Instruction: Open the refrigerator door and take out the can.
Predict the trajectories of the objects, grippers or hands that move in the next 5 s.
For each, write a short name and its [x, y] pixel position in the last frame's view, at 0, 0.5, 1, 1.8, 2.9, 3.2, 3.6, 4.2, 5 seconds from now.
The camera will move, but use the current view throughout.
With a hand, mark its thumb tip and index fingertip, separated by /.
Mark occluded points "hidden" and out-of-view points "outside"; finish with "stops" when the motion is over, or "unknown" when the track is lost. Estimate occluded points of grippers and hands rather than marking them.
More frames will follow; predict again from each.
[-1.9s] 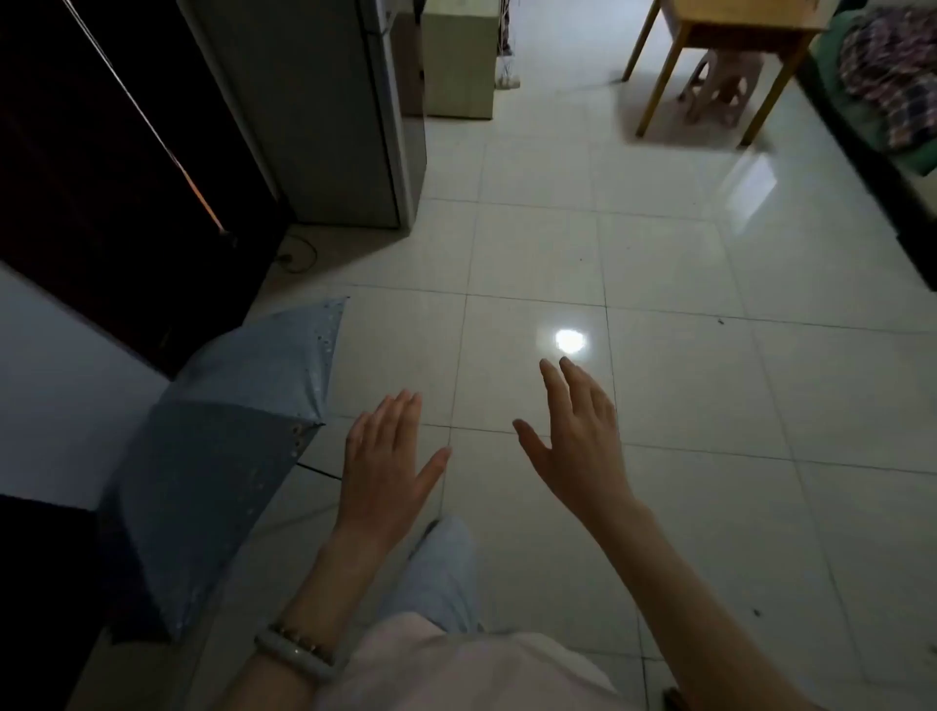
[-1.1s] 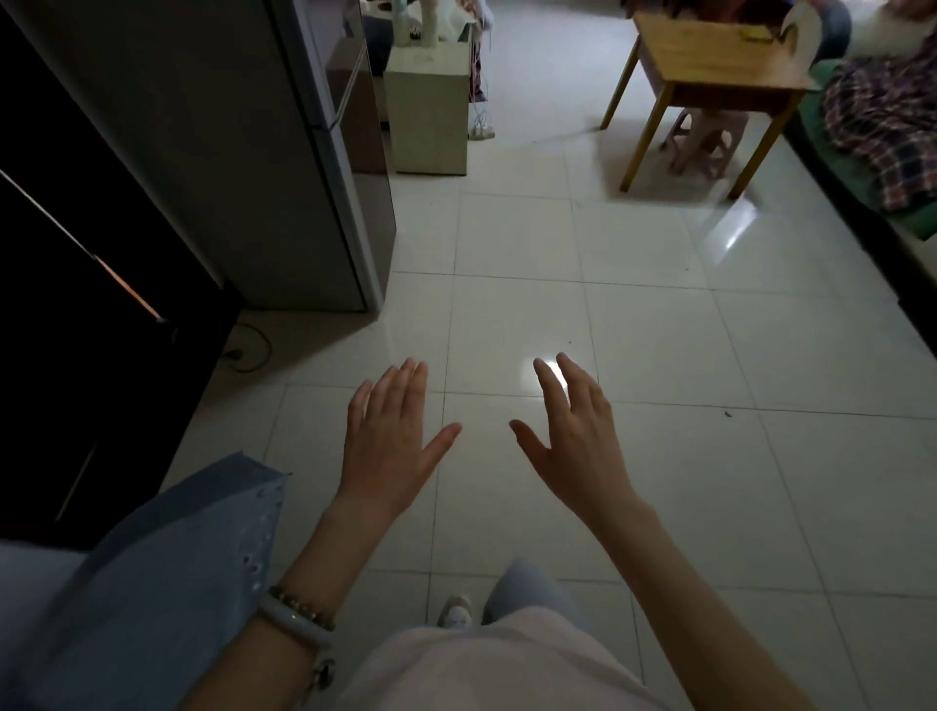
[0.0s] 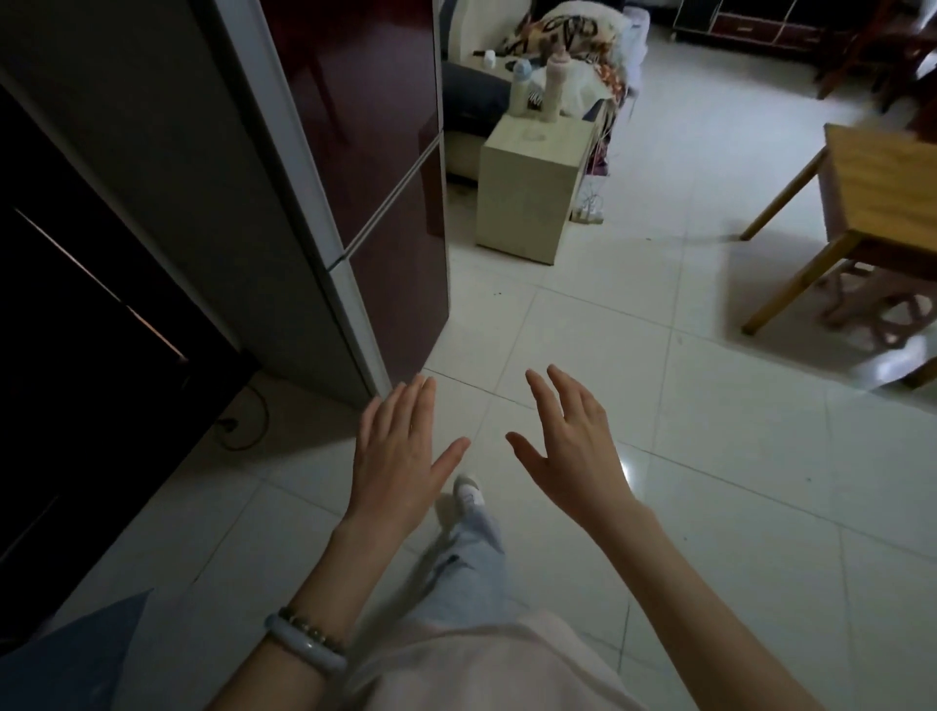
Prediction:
dark red upper refrigerator door: [356, 110] [356, 110] [356, 110] [356, 110] outside outside outside outside outside
left hand: [467, 432]/[426, 388] [443, 224]/[400, 197] [355, 150]/[292, 126] [269, 75]/[212, 56] [465, 102]/[441, 72] [564, 115]/[558, 44] [619, 88]/[611, 29] [639, 37]/outside outside
right hand: [510, 438]/[535, 376] [478, 237]/[486, 186] [392, 166]/[373, 105] [313, 82]/[270, 32] [475, 132]/[464, 53] [547, 116]/[556, 45] [637, 67]/[644, 20] [704, 22]/outside outside

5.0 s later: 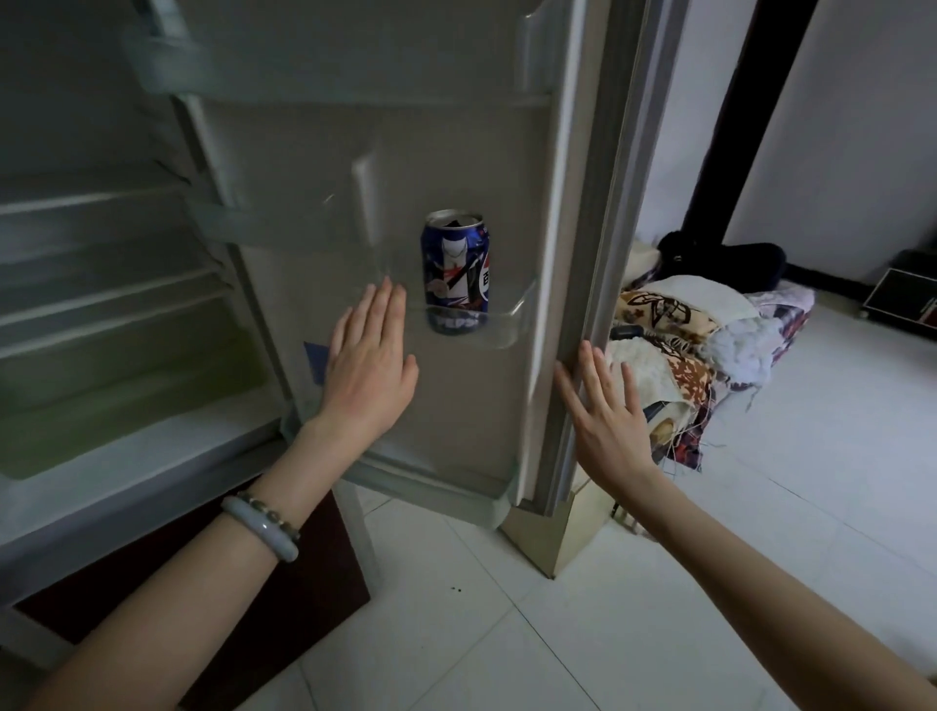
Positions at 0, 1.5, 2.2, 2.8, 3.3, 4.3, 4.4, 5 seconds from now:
dark red upper refrigerator door: [417, 235] [429, 205] [429, 205] [429, 205] [429, 205] [429, 205] [429, 205] [440, 234]
blue Pepsi can: [455, 271] [519, 225] [531, 200] [545, 232] [565, 404] [674, 371] [670, 363] [672, 346]
left hand: [410, 349]/[394, 278] [527, 240]/[469, 210] [553, 222]/[495, 203] [536, 264]/[484, 229] [556, 428]/[489, 386] [660, 391]/[597, 366] [657, 383]/[593, 360] [649, 370]/[603, 354]
right hand: [596, 421]/[567, 360] [549, 213]/[544, 160] [515, 204]/[511, 195] [533, 239]/[513, 210] [554, 416]/[517, 362] [650, 330]/[624, 300] [637, 312]/[616, 280] [607, 307]/[595, 263]

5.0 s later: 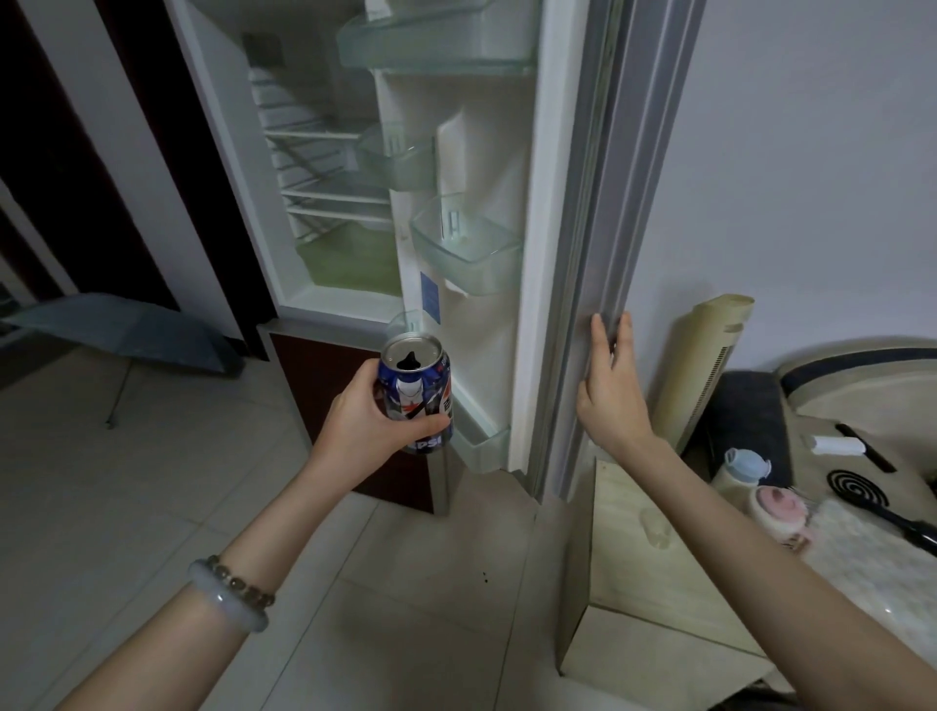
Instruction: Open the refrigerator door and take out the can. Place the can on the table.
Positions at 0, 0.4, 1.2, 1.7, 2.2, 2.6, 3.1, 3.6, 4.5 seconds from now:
dark red upper refrigerator door: [505, 220] [485, 224] [285, 211] [199, 195] [177, 178] [194, 161] [207, 149] [215, 145] [207, 175]
blue Pepsi can: [414, 391] [373, 402] [65, 407] outside [22, 274] [79, 247] [130, 218] [154, 214] [165, 255]
left hand: [448, 423]/[409, 368] [407, 431]/[364, 378] [104, 427]/[56, 384] [8, 359]/outside [42, 291]/[19, 258] [90, 260]/[83, 237] [132, 232]/[135, 212] [151, 227]/[161, 206] [150, 275]/[170, 246]
right hand: [590, 374]/[601, 311] [531, 416]/[523, 351] [216, 391]/[194, 354] [118, 336]/[103, 310] [119, 278]/[115, 265] [159, 252]/[146, 234] [198, 230]/[183, 209] [218, 225]/[208, 202] [165, 288]/[173, 277]

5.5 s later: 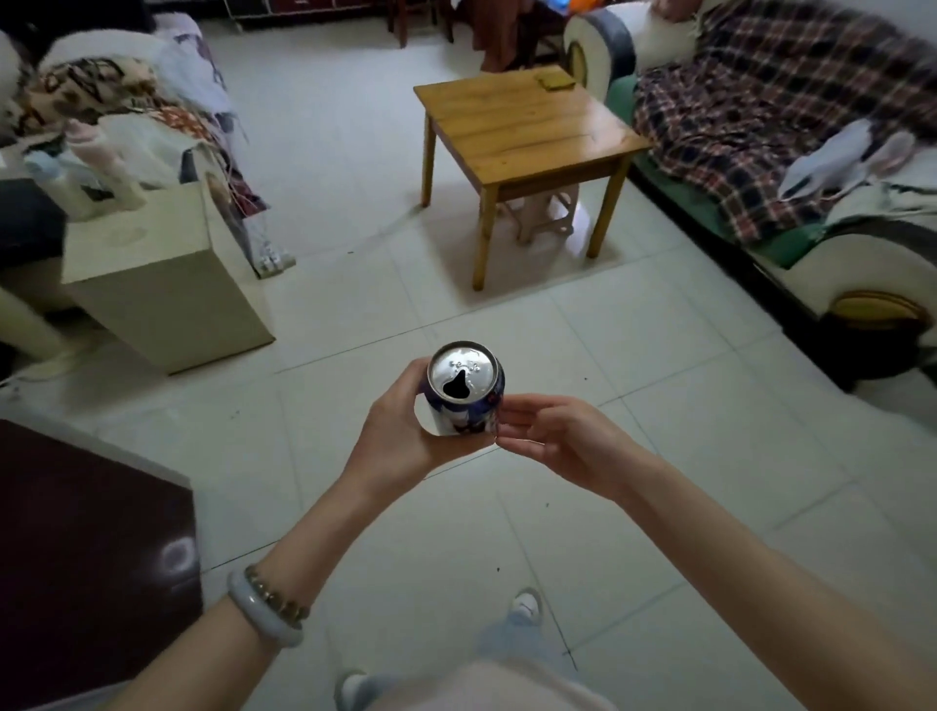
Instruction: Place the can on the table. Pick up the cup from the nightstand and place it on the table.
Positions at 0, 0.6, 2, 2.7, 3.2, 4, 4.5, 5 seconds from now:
blue Pepsi can: [464, 388] [672, 258] [665, 23] [570, 17] [532, 75] [526, 110] stops
left hand: [495, 438]/[462, 367] [696, 295]/[673, 245] [681, 42]/[665, 12] [585, 27]/[565, 10] [545, 81]/[527, 70] [536, 116]/[517, 109] [525, 50]/[504, 23] [500, 54]/[475, 24]
right hand: [532, 442]/[486, 412] [703, 323]/[663, 300] [684, 53]/[655, 63] [587, 37]/[572, 33] [549, 81]/[538, 69] [542, 99]/[531, 103] [539, 12]/outside [505, 27]/[480, 9]

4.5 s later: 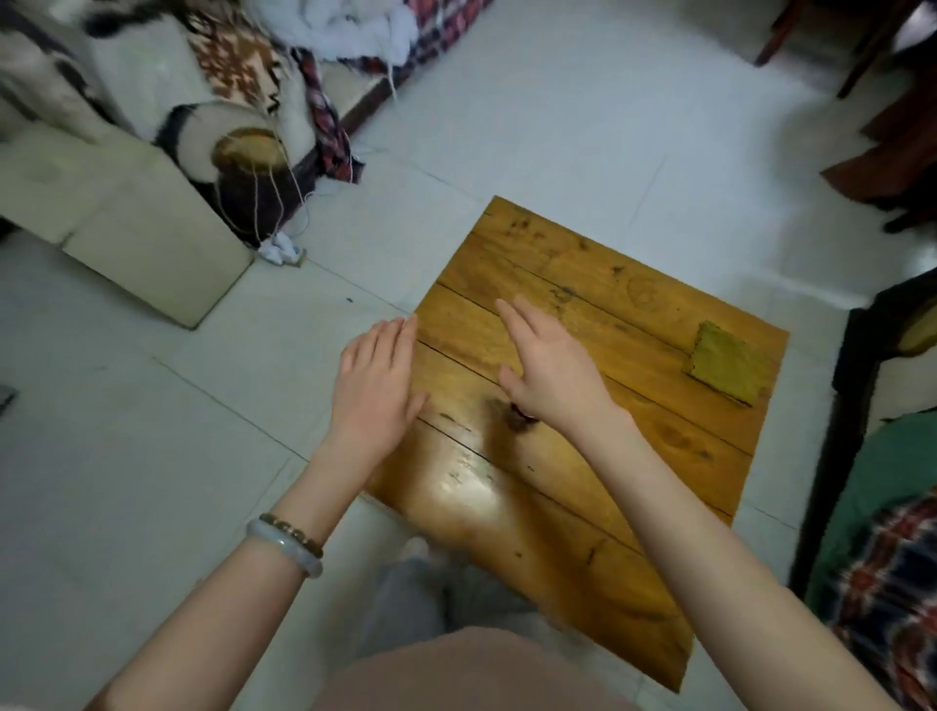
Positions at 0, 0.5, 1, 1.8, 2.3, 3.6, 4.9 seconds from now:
clear plastic cup: hidden [38, 167] [38, 167] [38, 167] [38, 167] [38, 167] outside
left hand: [422, 396]/[409, 319] [58, 472]/outside outside outside outside outside outside
right hand: [505, 362]/[503, 296] [127, 426]/[75, 350] outside outside outside outside outside

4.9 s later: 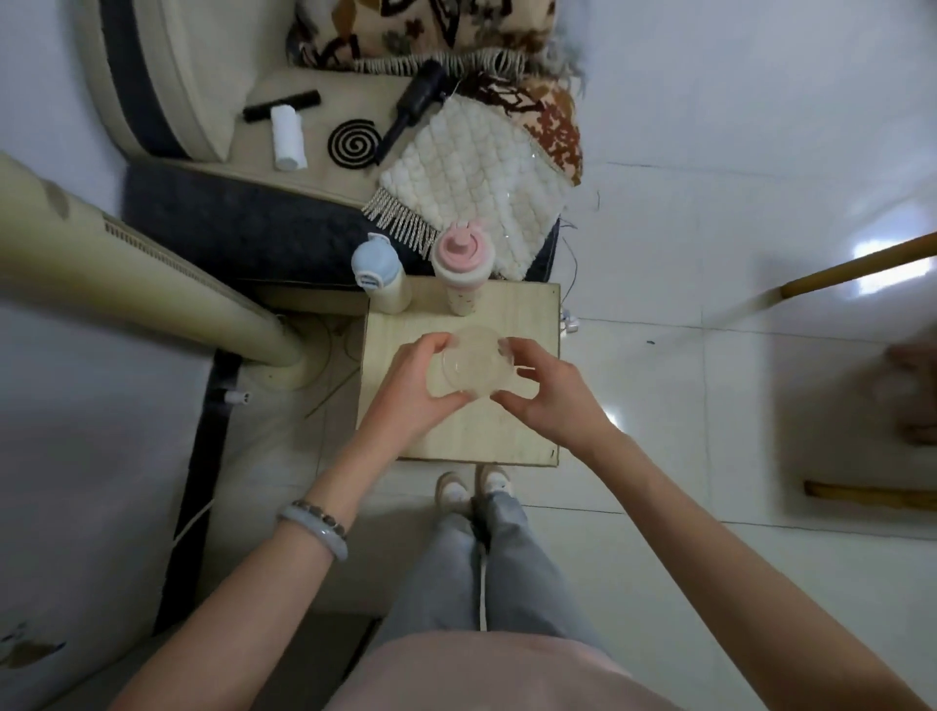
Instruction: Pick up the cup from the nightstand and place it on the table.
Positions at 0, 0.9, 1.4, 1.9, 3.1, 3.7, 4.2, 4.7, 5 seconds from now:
clear plastic cup: [477, 364] outside outside outside outside outside outside outside outside
left hand: [478, 392]/[457, 342] outside outside outside outside outside outside outside outside
right hand: [491, 392]/[497, 345] outside outside outside outside outside outside outside outside

